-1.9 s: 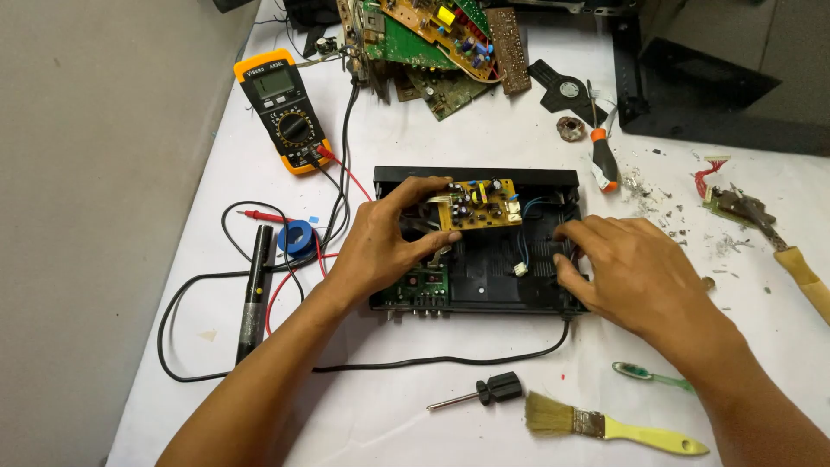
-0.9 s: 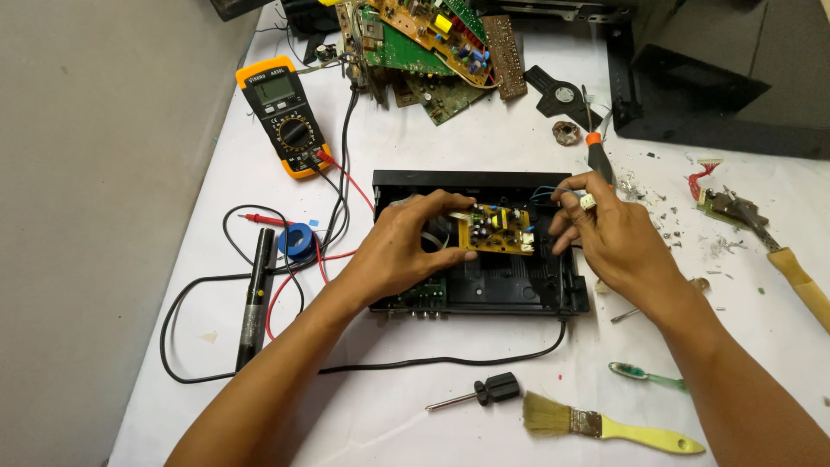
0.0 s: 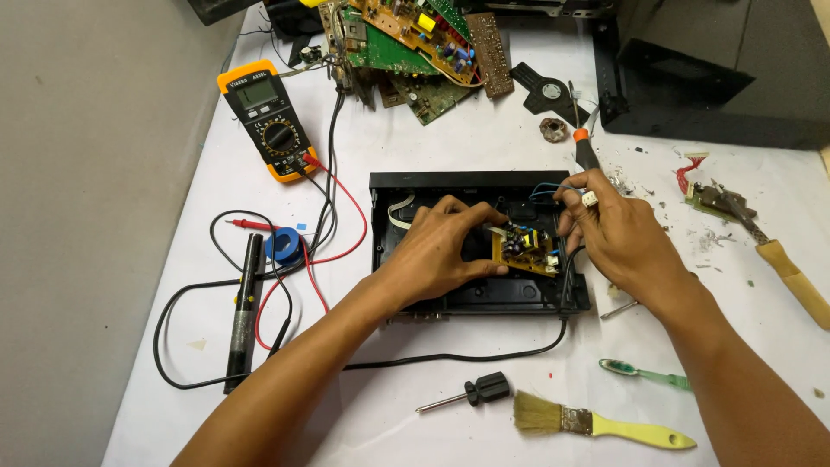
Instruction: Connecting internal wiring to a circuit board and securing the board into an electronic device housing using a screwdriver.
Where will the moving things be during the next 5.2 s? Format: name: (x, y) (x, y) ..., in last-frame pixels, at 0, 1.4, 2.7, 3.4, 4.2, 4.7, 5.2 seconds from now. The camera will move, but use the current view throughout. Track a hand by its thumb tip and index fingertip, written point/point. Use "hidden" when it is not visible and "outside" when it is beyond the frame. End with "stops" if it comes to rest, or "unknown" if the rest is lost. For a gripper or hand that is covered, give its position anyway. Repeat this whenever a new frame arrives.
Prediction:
small yellow circuit board: (525, 249) (527, 255) (527, 253) (529, 253) (507, 256) stops
open black device housing: (477, 245) (477, 245) (477, 245) (477, 245) (452, 242) stops
blue wires with white connector: (558, 189) (555, 191) (553, 194) (551, 196) (536, 209) (506, 233) (506, 233)
black power cord with white connector: (550, 348) (549, 348) (549, 346) (548, 349) (515, 358) stops
left hand: (503, 274)/(503, 223) (497, 281)/(495, 239) (496, 280)/(501, 233) (492, 295)/(506, 221) (473, 291)/(488, 221) (470, 279)/(478, 231) (466, 278)/(474, 230)
right hand: (564, 194)/(561, 200) (558, 201)/(558, 204) (557, 209)/(554, 206) (554, 211)/(549, 206) (537, 227)/(527, 199) (550, 296)/(548, 216) (549, 290)/(543, 229)

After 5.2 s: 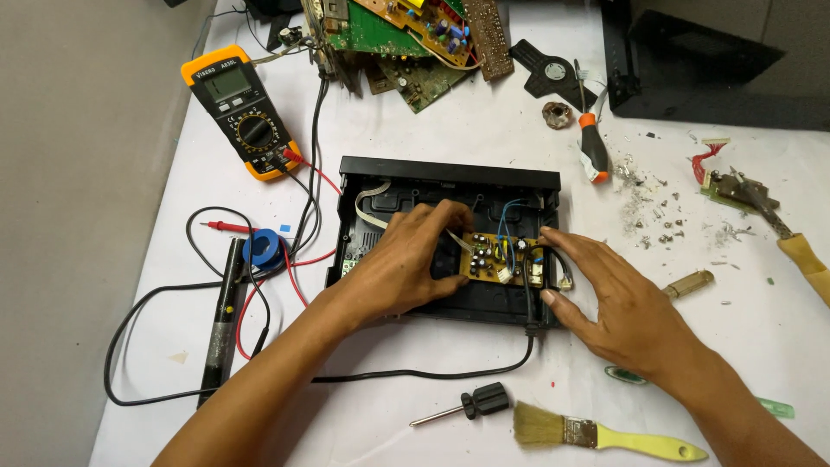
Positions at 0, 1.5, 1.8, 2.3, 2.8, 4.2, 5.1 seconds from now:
right hand: (550, 296)/(544, 230) (545, 294)/(544, 229) (545, 295)/(544, 229) (550, 292)/(552, 240) (570, 280)/(570, 269) (578, 280)/(570, 265) (546, 279)/(542, 237)

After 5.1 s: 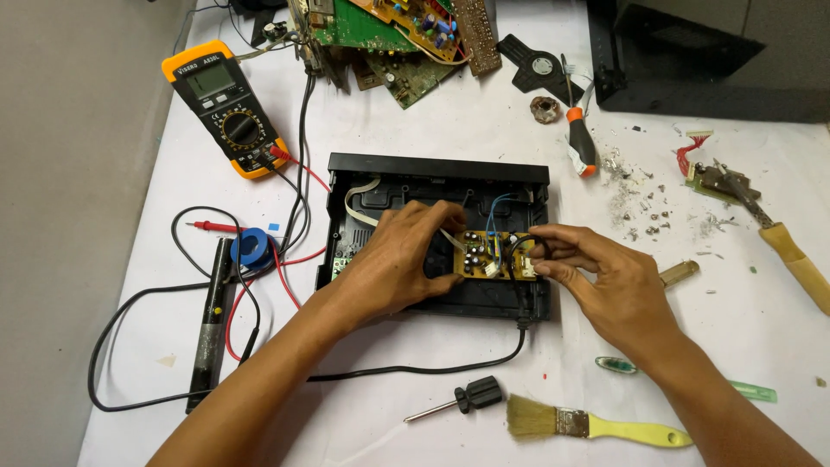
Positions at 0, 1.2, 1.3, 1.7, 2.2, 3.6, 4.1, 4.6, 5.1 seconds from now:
right hand: (536, 272)/(532, 231) (538, 267)/(532, 224) (537, 269)/(529, 224) (535, 270)/(529, 223) (532, 273)/(520, 229) (629, 230)/(625, 198) (619, 241)/(611, 213) (571, 283)/(556, 256) (570, 284)/(555, 258)

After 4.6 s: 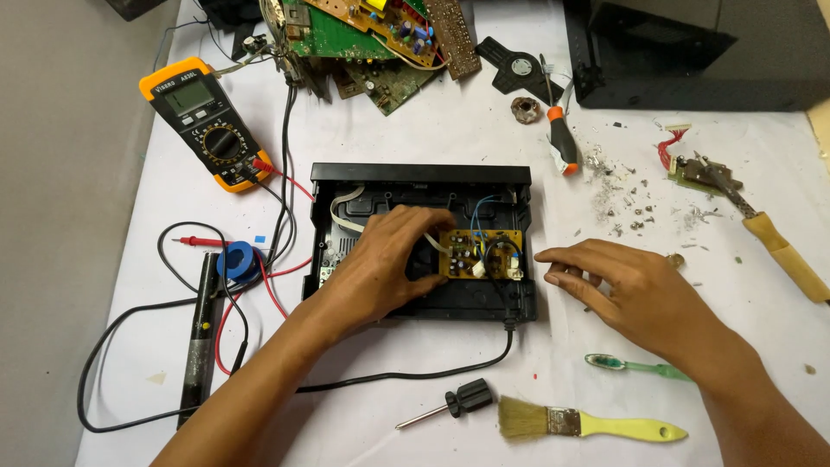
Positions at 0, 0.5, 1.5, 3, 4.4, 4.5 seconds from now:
left hand: (438, 281)/(452, 229) (435, 283)/(455, 231) (439, 285)/(453, 216) (455, 274)/(449, 212) (442, 282)/(451, 227) (441, 281)/(452, 226)
right hand: (555, 282)/(540, 257) (555, 283)/(539, 258) (556, 284)/(544, 257) (544, 269)/(525, 230) (537, 274)/(522, 263) (537, 276)/(523, 264)

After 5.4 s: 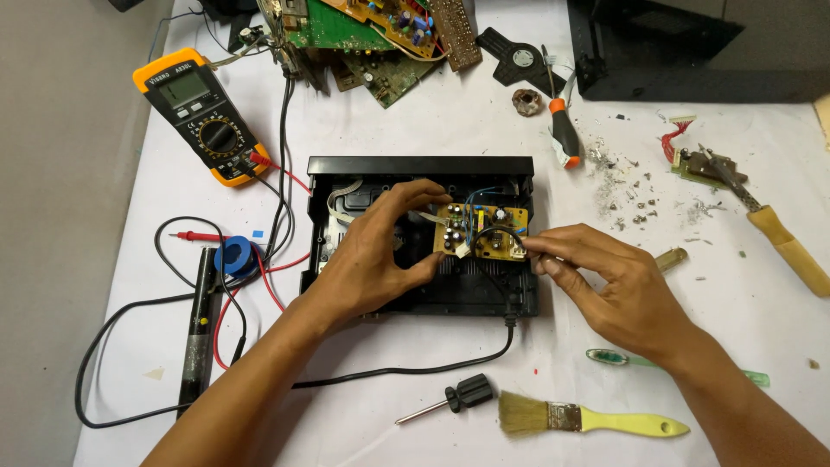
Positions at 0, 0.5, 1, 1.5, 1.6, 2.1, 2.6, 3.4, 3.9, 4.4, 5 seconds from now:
small yellow circuit board: (481, 232) (471, 226) (467, 228) (466, 227) (467, 229) (469, 230) (469, 232) (478, 249) stops
left hand: (439, 258)/(442, 193) (440, 256)/(438, 194) (429, 256)/(439, 203) (431, 258)/(437, 208) (431, 259)/(439, 207) (443, 262)/(446, 204) (445, 262)/(447, 205) (452, 284)/(455, 222) stops
right hand: (544, 269)/(523, 246) (546, 264)/(532, 209) (570, 240)/(557, 197) (558, 242)/(547, 215) (552, 246)/(539, 220) (544, 261)/(535, 228) stops

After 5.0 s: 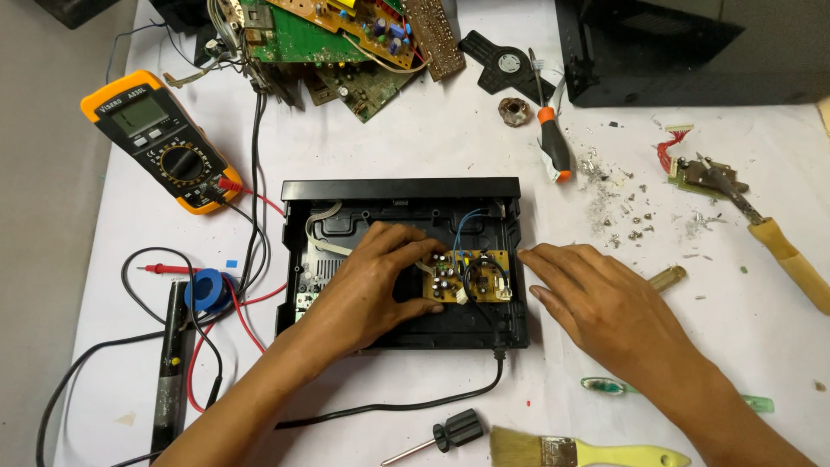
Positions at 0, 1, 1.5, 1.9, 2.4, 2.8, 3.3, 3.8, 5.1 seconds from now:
right hand: (535, 290)/(525, 251) (639, 246)/(636, 237) (626, 245)/(626, 243) (646, 245)/(648, 241) (666, 242)/(666, 242) (679, 238)/(677, 236) (683, 222)/(673, 213) (658, 232)/(651, 229) (647, 202)/(641, 196)

